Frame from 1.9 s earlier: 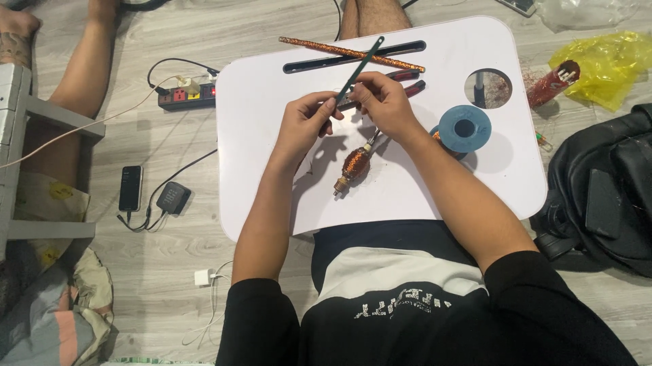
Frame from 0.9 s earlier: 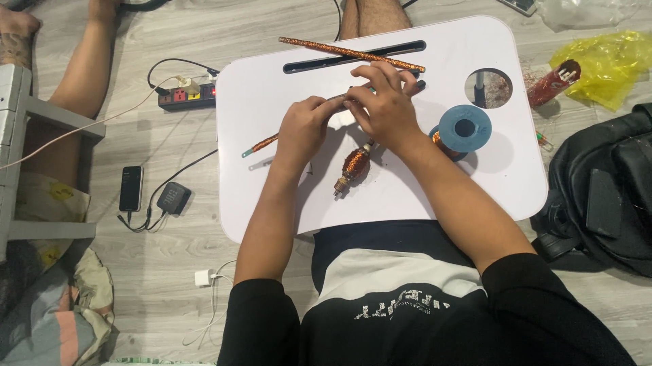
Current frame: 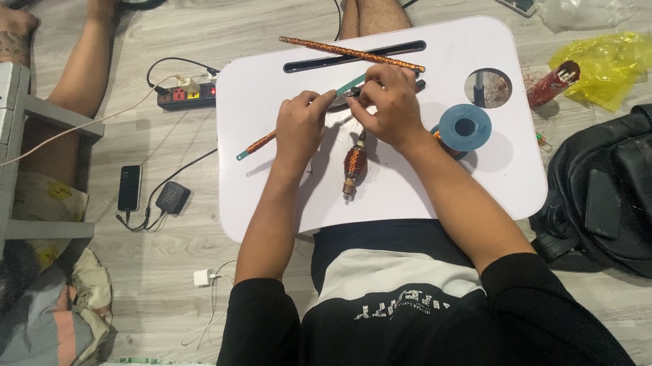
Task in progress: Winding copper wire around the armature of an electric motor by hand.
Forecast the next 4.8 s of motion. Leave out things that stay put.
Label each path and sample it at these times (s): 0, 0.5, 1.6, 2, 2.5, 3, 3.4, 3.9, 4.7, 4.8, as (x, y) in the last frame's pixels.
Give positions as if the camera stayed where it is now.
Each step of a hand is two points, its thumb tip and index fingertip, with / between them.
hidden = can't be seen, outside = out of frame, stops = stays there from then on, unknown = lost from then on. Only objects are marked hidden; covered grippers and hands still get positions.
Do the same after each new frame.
teal hacksaw blade partly wound with copper wire: (311, 110) (310, 111) (307, 94) (310, 96) (312, 100) (316, 98) (316, 104) (321, 106) (330, 113) (329, 115)
left hand: (325, 106)/(331, 92) (325, 106)/(338, 97) (314, 90)/(314, 75) (319, 92)/(316, 75) (317, 91)/(320, 85) (313, 90)/(319, 84) (320, 94)/(322, 88) (324, 94)/(326, 88) (327, 93)/(334, 91) (336, 97)/(336, 93)
right hand: (350, 98)/(364, 106) (346, 94)/(363, 97) (350, 96)/(373, 124) (350, 102)/(371, 128) (348, 99)/(367, 126) (347, 95)/(368, 123) (345, 102)/(368, 128) stops

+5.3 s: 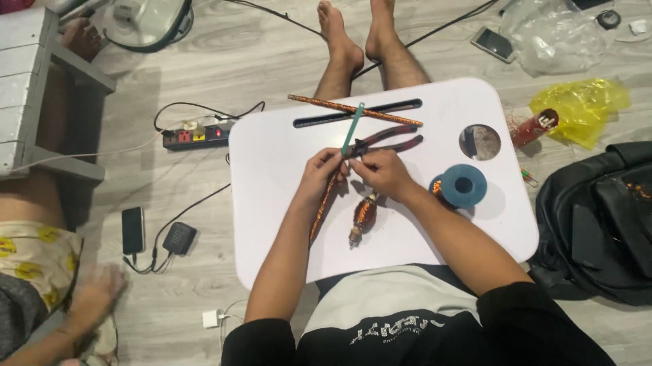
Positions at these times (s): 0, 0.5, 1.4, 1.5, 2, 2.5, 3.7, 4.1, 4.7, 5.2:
teal hacksaw blade partly wound with copper wire: (338, 167) (331, 180) (335, 181) (335, 180) (325, 169) (316, 163) (308, 209) (306, 201) (301, 203) (298, 201)
copper-wound motor armature: (365, 212) (365, 212) (365, 212) (365, 212) (365, 212) (365, 212) (365, 212) (365, 212) (341, 217) (346, 201)
left hand: (340, 154)/(346, 153) (335, 166)/(339, 166) (340, 168)/(342, 166) (337, 166)/(340, 164) (331, 153)/(334, 152) (334, 162)/(330, 149) (301, 185)/(309, 184) (300, 180)/(306, 179) (296, 180)/(303, 180) (292, 181)/(301, 179)
right hand: (350, 161)/(372, 180) (345, 171)/(365, 189) (345, 175)/(367, 191) (344, 175)/(365, 191) (340, 158)/(357, 176) (335, 153)/(355, 170) (327, 157)/(340, 162) (326, 153)/(340, 160) (344, 171)/(350, 156) (363, 174)/(360, 161)

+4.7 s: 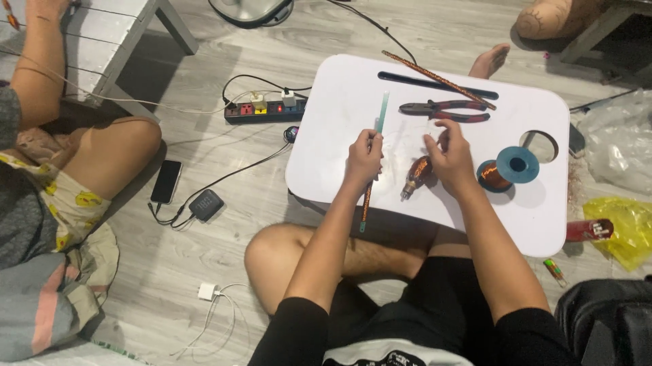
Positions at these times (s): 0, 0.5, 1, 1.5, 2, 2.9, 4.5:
teal hacksaw blade partly wound with copper wire: (374, 161) (372, 159) (368, 161) (372, 159) (372, 165) (375, 170) (366, 174)
copper-wound motor armature: (420, 170) (419, 164) (420, 166) (422, 176) (426, 172) (426, 186) (430, 180)
left hand: (378, 136)/(382, 141) (374, 136)/(379, 140) (373, 133)/(377, 136) (375, 138)/(380, 139) (378, 141)/(381, 144) (385, 145)/(386, 148) (368, 152)/(374, 153)
right hand: (428, 135)/(436, 125) (439, 149)/(440, 137) (439, 146)/(440, 138) (442, 151)/(439, 143) (442, 150)/(444, 144) (433, 153)/(441, 135) (475, 200)/(462, 212)

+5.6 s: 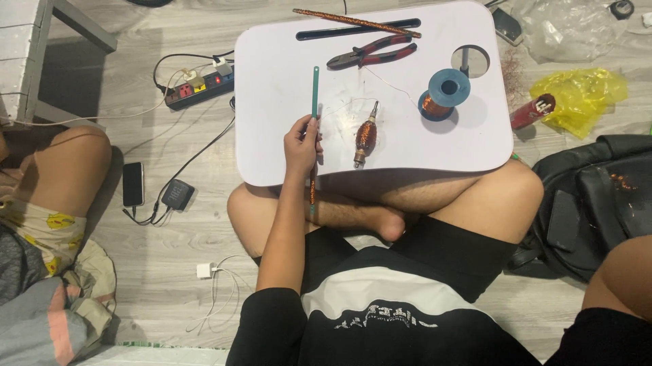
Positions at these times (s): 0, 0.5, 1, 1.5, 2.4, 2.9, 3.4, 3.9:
teal hacksaw blade partly wound with copper wire: (314, 140) (316, 141) (316, 142) (324, 132) (326, 128) (329, 106) (327, 100) (325, 107)
left hand: (311, 121)/(318, 119) (313, 120)/(320, 119) (315, 120)/(320, 120) (323, 115)/(329, 113) (333, 111)/(333, 104) (331, 83)/(339, 78) (329, 84)/(338, 79) (333, 88)/(339, 86)

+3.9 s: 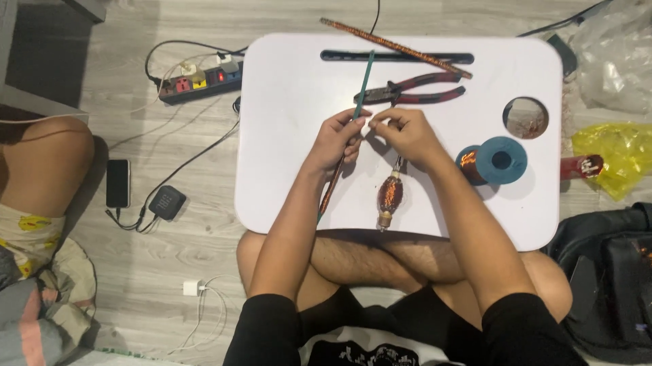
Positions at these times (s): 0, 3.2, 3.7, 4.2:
left hand: (360, 116)/(365, 113) (365, 124)/(371, 133) stops

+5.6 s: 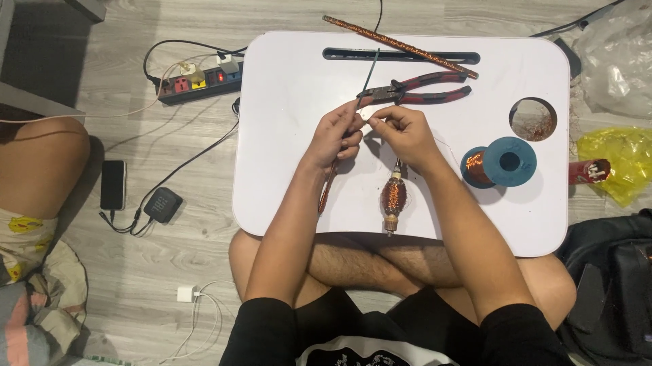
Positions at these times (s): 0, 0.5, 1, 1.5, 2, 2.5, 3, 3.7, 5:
left hand: (353, 107)/(368, 99) (351, 106)/(360, 101) (351, 104)/(361, 105) (362, 115)/(361, 100) (353, 107)/(359, 110) (342, 113)/(360, 91) (355, 112)/(357, 94) (357, 113)/(353, 98) (345, 106)/(345, 109)
right hand: (372, 121)/(370, 121) (373, 121)/(371, 121) (374, 119)/(372, 120) (374, 119)/(372, 119) (373, 118)/(372, 120) (374, 115)/(373, 118) (374, 116)/(373, 119) (374, 115)/(373, 118) (381, 105)/(376, 109)

